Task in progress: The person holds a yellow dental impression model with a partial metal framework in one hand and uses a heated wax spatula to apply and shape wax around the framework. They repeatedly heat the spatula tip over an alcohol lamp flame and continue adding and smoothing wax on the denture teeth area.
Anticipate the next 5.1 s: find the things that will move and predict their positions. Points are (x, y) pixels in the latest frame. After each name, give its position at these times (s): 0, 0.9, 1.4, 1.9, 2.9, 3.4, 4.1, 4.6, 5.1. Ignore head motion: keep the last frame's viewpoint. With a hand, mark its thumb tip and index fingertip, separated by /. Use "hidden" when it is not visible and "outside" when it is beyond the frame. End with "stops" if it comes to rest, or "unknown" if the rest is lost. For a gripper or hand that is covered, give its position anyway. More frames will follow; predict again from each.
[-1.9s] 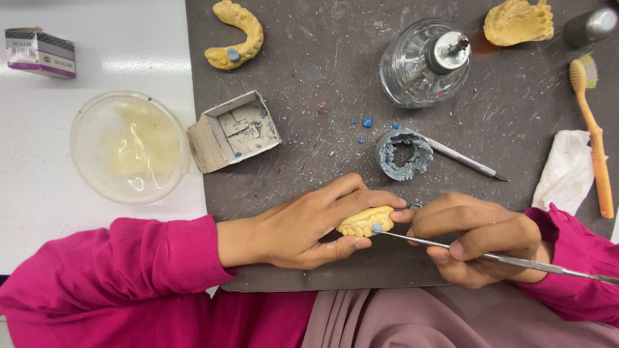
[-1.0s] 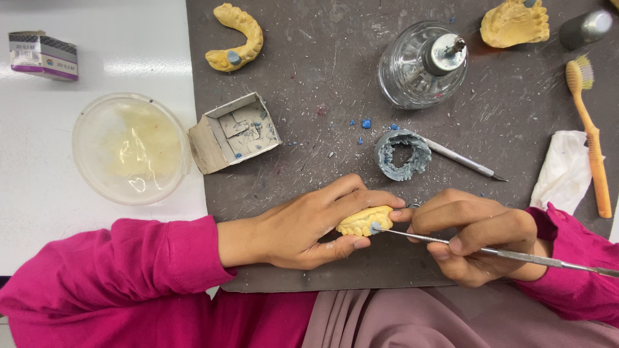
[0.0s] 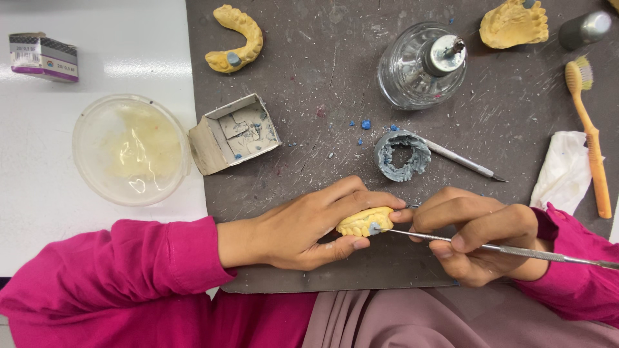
yellow dental model with blue wax tooth: (366, 222) (366, 222) (368, 217) (365, 205) (348, 189) (344, 194) (359, 208) stops
double-ended metal wax spatula: (511, 250) (512, 249) (522, 232) (571, 100) (559, 87) (558, 85) (508, 240) (507, 257) (507, 255)
left hand: (360, 246)/(396, 203) (359, 245)/(397, 201) (362, 241)/(396, 192) (369, 242)/(376, 178) (359, 218)/(348, 167) (360, 219)/(341, 176) (362, 226)/(342, 192) stops
right hand: (436, 237)/(462, 226) (439, 236)/(466, 223) (458, 222)/(486, 210) (548, 100)/(544, 95) (531, 91)/(551, 83) (532, 90)/(552, 81) (447, 224)/(480, 213) (428, 235)/(455, 228) (432, 231)/(461, 222)

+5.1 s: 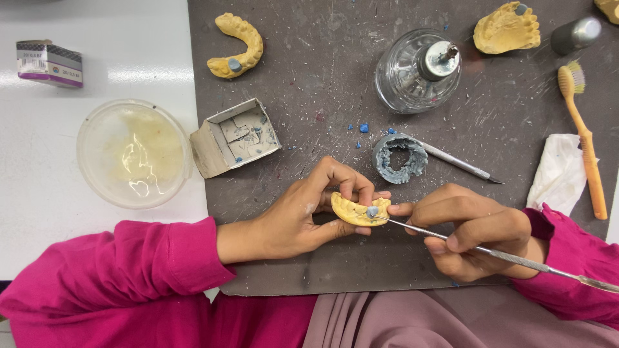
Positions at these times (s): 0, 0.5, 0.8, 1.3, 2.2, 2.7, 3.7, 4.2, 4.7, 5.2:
double-ended metal wax spatula: (505, 256) (503, 252) (505, 253) (505, 236) (502, 237) (505, 235) (498, 238) (518, 203) (548, 166) (569, 154)
left hand: (362, 225)/(345, 195) (361, 226)/(345, 196) (361, 227)/(346, 195) (360, 223)/(355, 199) (358, 224)/(352, 199) (360, 225)/(353, 200) (358, 222)/(348, 201) (359, 226)/(346, 195) (352, 211)/(340, 191) (341, 215)/(343, 214)
right hand: (430, 233)/(459, 224) (428, 232)/(457, 221) (434, 233)/(462, 224) (440, 223)/(470, 210) (436, 226)/(456, 215) (441, 222)/(468, 209) (430, 229)/(451, 220) (465, 196)/(492, 182) (515, 170)/(528, 140) (577, 165)/(523, 159)

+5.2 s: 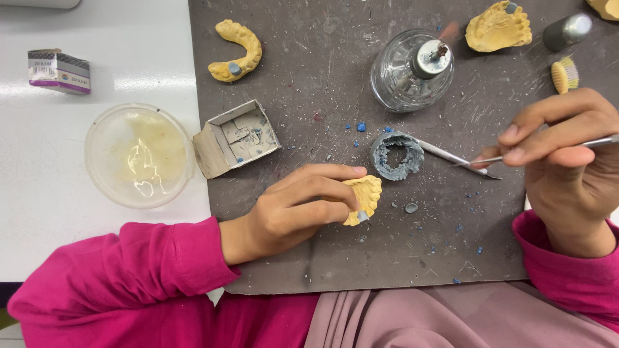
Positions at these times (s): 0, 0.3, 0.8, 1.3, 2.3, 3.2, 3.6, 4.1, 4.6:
yellow dental model with blue wax tooth: (364, 199) (367, 205) (362, 197) (355, 193) (353, 208) (351, 194) (353, 193) (354, 189) (358, 197)
double-ended metal wax spatula: (566, 148) (561, 116) (592, 77) (590, 91) (566, 52) (540, 68) (540, 67) (523, 83) (497, 84)
left hand: (342, 214)/(343, 213) (345, 225)/(351, 216) (345, 218)/(352, 211) (346, 220)/(347, 219) (340, 232)/(373, 178) (359, 223)/(364, 165) (359, 217)/(369, 166) (356, 217)/(367, 157) (356, 223)/(371, 167)
right hand: (574, 158)/(521, 154) (549, 132)/(527, 135) (599, 110)/(562, 122) (605, 105)/(555, 102) (597, 88)/(563, 76) (561, 81)/(535, 78) (566, 81)/(542, 81) (535, 77)/(518, 104) (501, 77)/(484, 95)

